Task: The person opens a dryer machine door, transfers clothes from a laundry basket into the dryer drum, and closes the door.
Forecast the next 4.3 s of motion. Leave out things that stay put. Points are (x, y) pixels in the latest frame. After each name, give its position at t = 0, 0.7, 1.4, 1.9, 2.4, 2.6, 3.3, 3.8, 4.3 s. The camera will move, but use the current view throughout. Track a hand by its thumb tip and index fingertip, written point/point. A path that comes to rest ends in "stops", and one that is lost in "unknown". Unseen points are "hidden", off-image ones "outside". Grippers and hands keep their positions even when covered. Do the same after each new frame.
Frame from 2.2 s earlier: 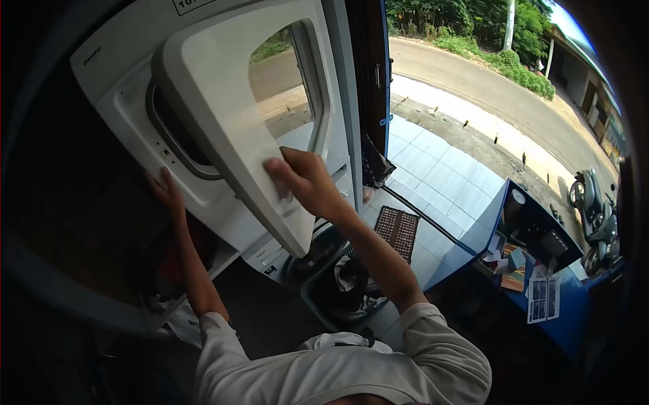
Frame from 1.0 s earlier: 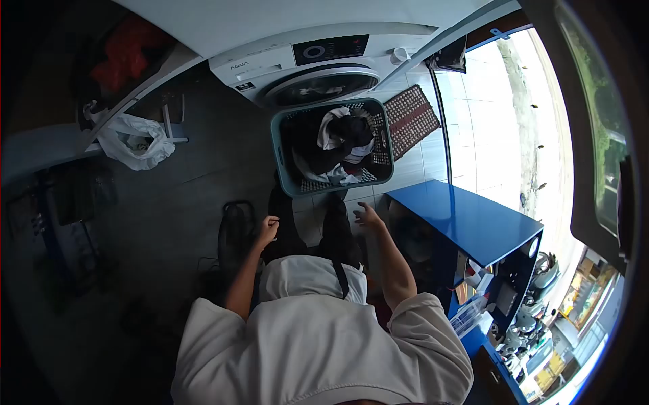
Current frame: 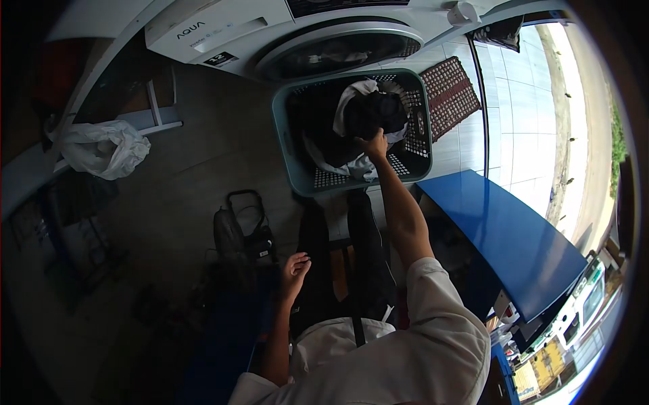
black and white garment: (369, 111) (365, 225) (278, 360) hidden hidden hidden hidden hidden hidden
large black garment: (319, 127) (319, 127) (319, 127) (319, 127) (319, 127) (319, 127) (333, 115) (342, 180) (423, 307)
left hand: (310, 263)/(305, 254) (325, 229)/(345, 227) (221, 383)/(204, 358) (286, 328)/(290, 295) (295, 265)/(299, 258) (308, 267)/(313, 262) (312, 250)/(317, 248) (310, 239)/(302, 214) (381, 267)/(355, 206)
right hand: (361, 136)/(373, 133) (361, 336)/(364, 323) (328, 378)/(304, 336) unknown

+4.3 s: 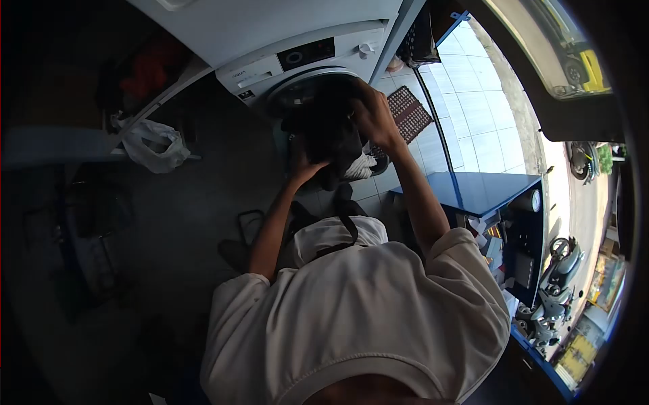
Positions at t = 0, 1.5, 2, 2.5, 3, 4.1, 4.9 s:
large black garment: (327, 127) (298, 60) outside outside outside hidden hidden
grey garment: hidden hidden (322, 162) (322, 162) (322, 162) (314, 167) (340, 173)
left hand: (330, 164)/(312, 135) (229, 62)/(233, 51) unknown
right hand: (354, 101)/(349, 85) (346, 80)/(328, 70) unknown

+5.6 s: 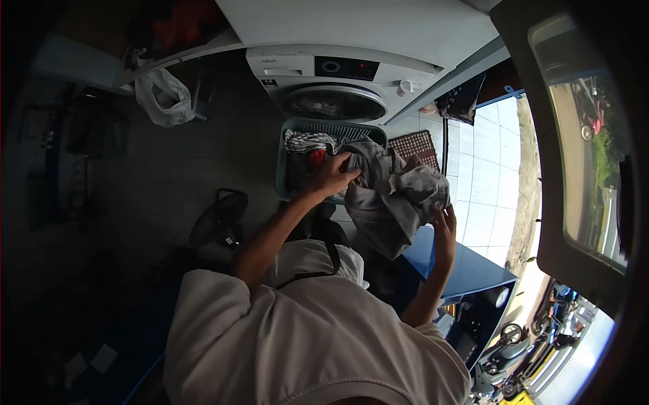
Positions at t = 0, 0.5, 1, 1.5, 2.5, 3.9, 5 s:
grey garment: (390, 194) (448, 151) outside outside hidden hidden hidden
taupe ribbed garment: (300, 170) (300, 170) (300, 170) (300, 170) (300, 170) (313, 166) (275, 34)
left hand: (361, 171)/(358, 165) (460, 238)/(492, 222) (231, 147)/(237, 114) (240, 155)/(238, 143) (252, 204)/(254, 205) (299, 191)/(303, 192) (202, 136)/(149, 31)
right hand: (437, 207)/(435, 199) (433, 158)/(426, 137) outside outside outside (329, 182)/(329, 177) (298, 32)/outside

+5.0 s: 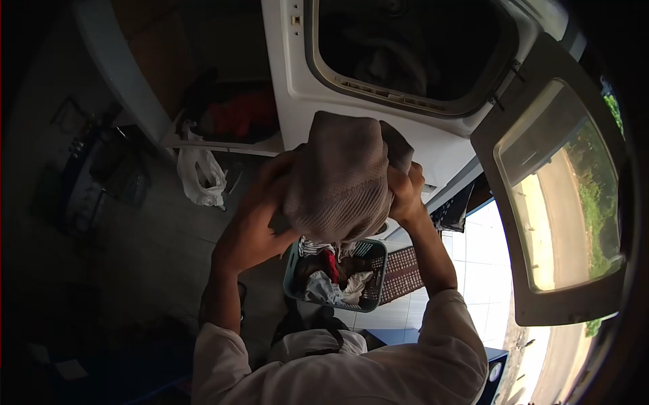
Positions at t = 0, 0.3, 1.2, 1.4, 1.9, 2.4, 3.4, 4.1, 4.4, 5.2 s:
taupe ribbed garment: (343, 177) (379, 65) hidden hidden hidden hidden hidden hidden hidden hidden
light blue garment: (321, 289) (321, 289) (319, 280) (319, 286) (306, 307) (313, 279) hidden hidden hidden hidden
small red garment: (332, 265) (332, 265) (332, 265) (332, 265) (332, 265) (332, 265) (332, 265) (304, 266) (308, 295) (412, 29)
left hand: (312, 228)/(306, 165) (282, 226)/(259, 185) (296, 317)/(296, 315) (297, 314)/(298, 314) (303, 291)/(303, 288) (300, 275)/(304, 271) (303, 319)/(304, 321) (293, 300)/(299, 303) (299, 296)/(296, 291) (291, 263)/(296, 259)
right hand: (360, 184)/(374, 155) (422, 11)/outside (323, 289)/(332, 278) (318, 293)/(330, 286) (315, 306)/(312, 299) (330, 296)/(323, 261) (333, 317)/(333, 311) (302, 279)/(305, 279) (311, 304)/(317, 291) (417, 51)/(420, 43)

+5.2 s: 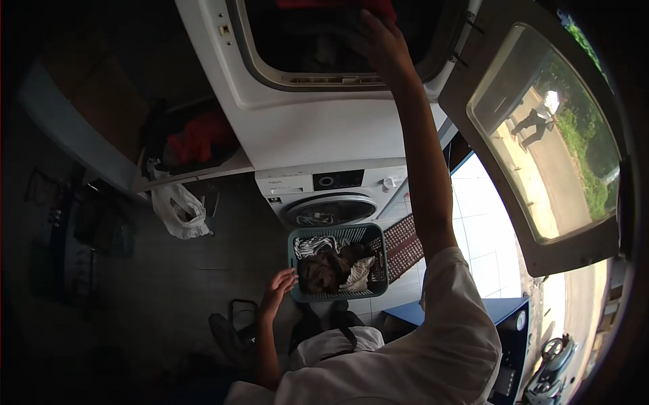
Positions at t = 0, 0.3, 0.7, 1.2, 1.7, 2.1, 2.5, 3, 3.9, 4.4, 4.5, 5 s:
cream garment: (358, 273) (358, 273) (358, 273) (354, 275) (323, 298) (327, 262) outside hidden hidden hidden hidden hidden
olive brown garment: (322, 272) (322, 272) (322, 272) (322, 272) (322, 272) (322, 272) (322, 272) (322, 272) (313, 279) (335, 289) (340, 289) (325, 242)
left hand: (290, 278)/(294, 271) (316, 299)/(316, 297) (313, 324)/(314, 323) (318, 321)/(320, 322) (309, 298)/(314, 297) (315, 272)/(302, 248) (312, 286)/(298, 261) (299, 329)/(295, 327) (300, 315)/(306, 316) (330, 293)/(334, 281) (327, 292)/(331, 284) (326, 281)/(325, 265)
right hand: (360, 27)/(362, 18) (361, 159)/(353, 155) (350, 291)/(354, 285) (347, 281)/(356, 274) (337, 296)/(332, 287) (335, 257)/(333, 242) outside (363, 326)/(359, 321) (324, 297)/(325, 292) (343, 331)/(345, 321) (353, 332)/(356, 322) (377, 296)/(376, 253)

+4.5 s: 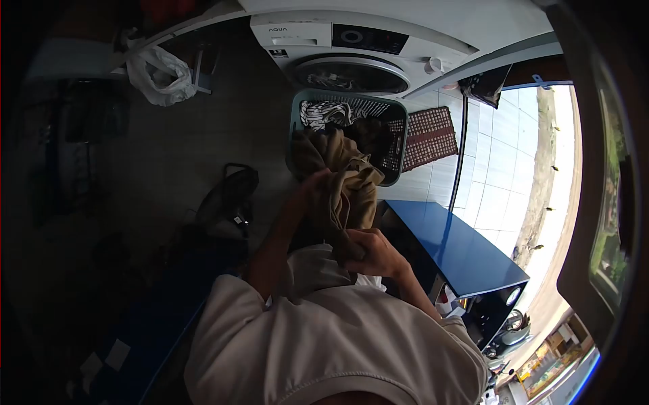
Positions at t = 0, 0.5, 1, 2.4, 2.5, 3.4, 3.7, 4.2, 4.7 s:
olive brown garment: (343, 184) (336, 127) (326, 102) hidden hidden hidden hidden hidden hidden
dark brown garment: (371, 137) (371, 137) (371, 137) (371, 137) (371, 137) (371, 137) (361, 140) (361, 143) (316, 184)
left hand: (325, 185)/(332, 174) (318, 206)/(323, 171) (248, 156)/(263, 143) (269, 128)/(274, 118) (270, 122)/(275, 118) (304, 219)/(306, 218) (319, 211)/(321, 212) (319, 199)/(322, 200) (296, 181)/(305, 180)
right hand: (347, 263)/(353, 249) (391, 219)/(409, 158) (353, 212)/(351, 182) unknown

